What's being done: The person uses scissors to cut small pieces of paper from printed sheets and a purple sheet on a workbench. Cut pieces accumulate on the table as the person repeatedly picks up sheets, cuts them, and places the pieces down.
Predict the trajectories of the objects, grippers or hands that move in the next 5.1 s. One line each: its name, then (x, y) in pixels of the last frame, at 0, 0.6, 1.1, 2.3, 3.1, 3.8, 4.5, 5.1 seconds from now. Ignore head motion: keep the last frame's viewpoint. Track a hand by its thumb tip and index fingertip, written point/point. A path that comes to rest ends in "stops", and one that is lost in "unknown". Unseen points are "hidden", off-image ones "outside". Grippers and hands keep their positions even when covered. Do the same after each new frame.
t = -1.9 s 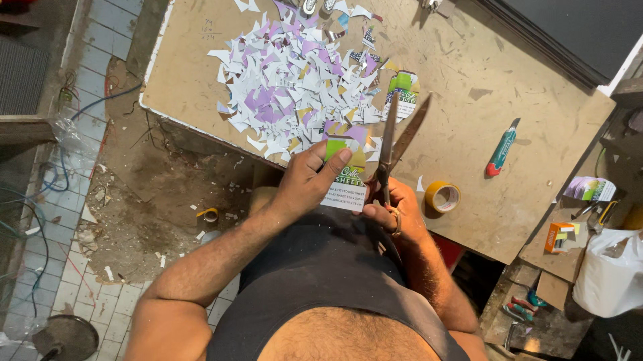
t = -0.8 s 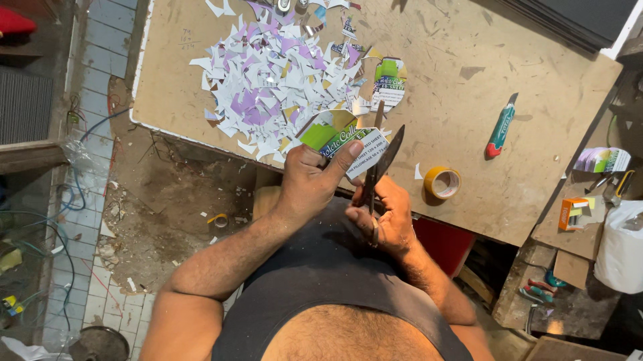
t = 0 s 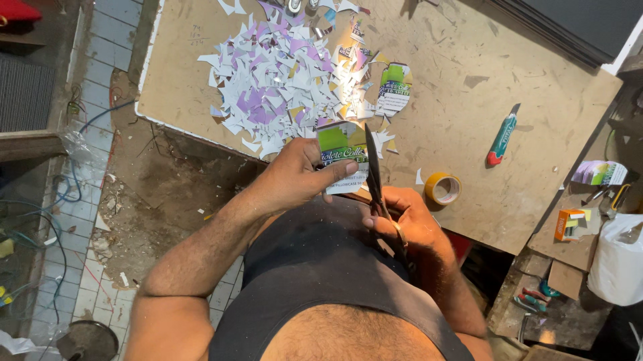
large metal scissors: (377, 191) (400, 159) (429, 151) stops
green and white printed card: (344, 157) (321, 130) (367, 117) (408, 84) stops
stack of purple printed cards: (340, 130) (340, 130) hidden (348, 137) (409, 156) (398, 130) (333, 144) (331, 160)
left hand: (351, 171)/(358, 167) (332, 138)/(332, 137) (366, 135)/(364, 121) (325, 132)/(318, 123) (312, 132)/(318, 110) (300, 132)/(312, 118) (318, 134)/(331, 106) (321, 147)/(342, 117)
right hand: (374, 224)/(371, 219) (379, 169)/(392, 181) (378, 138)/(382, 119) (343, 139)/(345, 134) (402, 166)/(412, 161) (385, 147)/(396, 137) (353, 156)/(350, 138) (357, 173)/(357, 153)

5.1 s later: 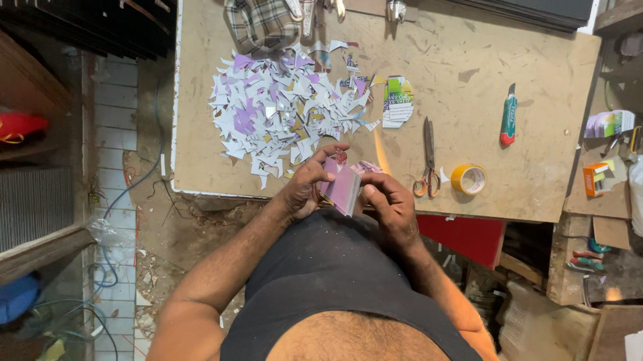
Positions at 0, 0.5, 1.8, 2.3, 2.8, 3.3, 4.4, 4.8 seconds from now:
stack of purple printed cards: (343, 186) (342, 185) (341, 168) (340, 165) (343, 163) (353, 167) stops
brown printed card: hidden hidden hidden hidden hidden (373, 141) (327, 152) (338, 165)
left hand: (331, 176)/(343, 146) (332, 175)/(345, 145) (330, 170)/(336, 156) (326, 174)/(336, 158) (332, 174)/(336, 161) (369, 138)/(372, 127) (323, 137)/(331, 131) (334, 147)/(342, 138)
right hand: (369, 191)/(365, 174) (358, 200)/(356, 177) (351, 178)/(352, 160) (343, 179)/(345, 162) (343, 179)/(345, 162) (366, 159)/(378, 146) (424, 188)/(432, 184) (406, 198)/(405, 194)

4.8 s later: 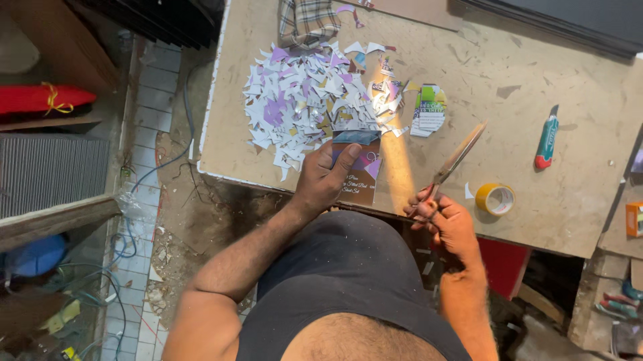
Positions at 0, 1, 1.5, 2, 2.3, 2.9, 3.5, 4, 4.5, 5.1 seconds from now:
large metal scissors: (441, 178) (395, 201) (394, 194) (408, 167) (406, 160) (378, 179) (384, 186) (387, 195) (422, 175) (435, 178)
brown printed card: (357, 167) (369, 195) (355, 205) (361, 170) (357, 176) (343, 147) (345, 157) (352, 171) (343, 142) (414, 118)
left hand: (355, 149)/(364, 141) (379, 177)/(390, 173) (373, 188)/(376, 197) (362, 153)/(377, 151) (365, 186)/(377, 185) (359, 149)/(367, 138) (361, 163)/(368, 142) (364, 185)/(364, 190) (349, 147)/(353, 152) (364, 154)/(360, 135)
right hand: (423, 210)/(423, 205) (381, 232)/(377, 215) (391, 229)/(396, 219) (381, 201)/(382, 188) (381, 200)/(379, 187) (357, 222)/(363, 181) (374, 222)/(379, 214) (383, 227)/(394, 220) (408, 196)/(425, 202) (422, 130)/(429, 118)

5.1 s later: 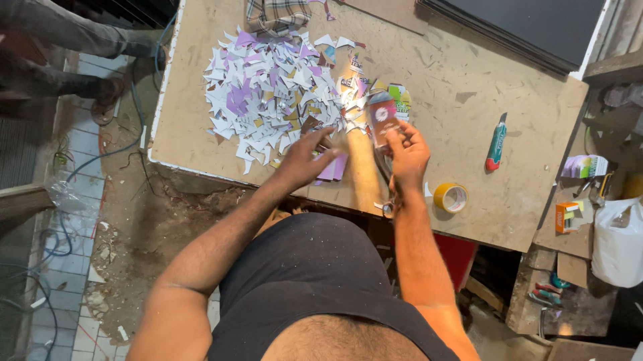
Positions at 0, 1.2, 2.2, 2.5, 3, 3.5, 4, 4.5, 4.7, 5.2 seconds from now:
stack of purple printed cards: (334, 166) (334, 166) (339, 160) (343, 161) (346, 161) (315, 147) stops
brown printed card: (383, 120) (396, 105) stops
purple card: hidden (340, 154) (337, 163) (343, 163) (347, 157) (345, 156) (348, 141) (320, 173) (322, 176) (322, 179)
left hand: (334, 153)/(330, 134) (327, 150)/(316, 140) (326, 161)/(317, 152) (328, 161)/(318, 146) (329, 160)/(341, 148) (336, 155)/(338, 138) (347, 126)/(350, 126) (319, 157)/(324, 155) (321, 158)/(326, 157) (321, 158)/(329, 159)
right hand: (389, 133)/(395, 122) (350, 157)/(356, 147) (348, 170)/(356, 156) (355, 168)/(372, 145) (357, 167)/(352, 155) (358, 168)/(353, 154) (378, 158)/(373, 147) (381, 197)/(388, 185) (380, 199)/(389, 191) (377, 210)/(376, 206)

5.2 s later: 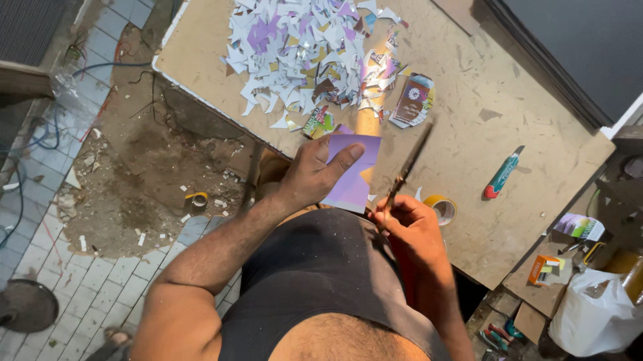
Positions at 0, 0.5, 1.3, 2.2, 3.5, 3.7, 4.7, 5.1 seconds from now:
large metal scissors: (399, 183) (387, 192) (378, 208) (391, 157) (359, 167) (363, 172) (367, 189) (373, 172)
purple card: (351, 172) (369, 186) (348, 200) (361, 160) (344, 133) (343, 131) (352, 156) (347, 137)
left hand: (357, 150)/(362, 154) (377, 166)/(375, 165) (367, 181)/(377, 179) (369, 142)/(374, 145) (361, 136)/(366, 140) (356, 136)/(363, 137) (367, 169)/(367, 171) (359, 145)/(356, 152)
right hand: (386, 217)/(384, 212) (362, 243)/(357, 211) (369, 233)/(376, 235) (383, 184)/(383, 177) (351, 207)/(358, 171) (357, 202)/(361, 188) (384, 219)/(397, 212) (383, 197)/(393, 196)

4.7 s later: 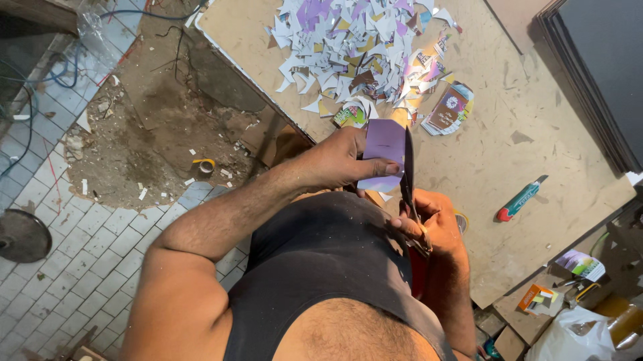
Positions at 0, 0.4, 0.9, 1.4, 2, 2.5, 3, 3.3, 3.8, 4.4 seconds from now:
large metal scissors: (408, 193) (404, 175) (398, 211) stops
stack of purple printed cards: (366, 134) (366, 134) (366, 134) (366, 134) (382, 141) (372, 144) (391, 171) (396, 214) (387, 249) (433, 229)
purple card: (383, 154) (376, 133) (377, 135) (444, 104) stops
green and white printed card: (351, 115) (351, 115) (351, 115) (351, 115) (351, 115) (341, 154) (301, 229) (307, 281) (280, 360) (411, 248)
left hand: (395, 171)/(392, 172) (385, 144)/(379, 150) (374, 143)/(374, 133) (342, 116)/(338, 102) (353, 132)/(346, 127) (355, 130)/(346, 123) (372, 145)/(376, 114) (388, 172)/(404, 148) (375, 208)/(395, 188) (440, 169)/(444, 148)
right hand: (394, 223)/(406, 218) (392, 200)/(401, 201) (400, 173)/(408, 164) (411, 139)/(420, 133) (374, 155)/(392, 140) (383, 145)/(389, 138) (410, 164)/(419, 157) (414, 194)/(436, 160) (390, 222)/(402, 197) (439, 186)/(459, 175)

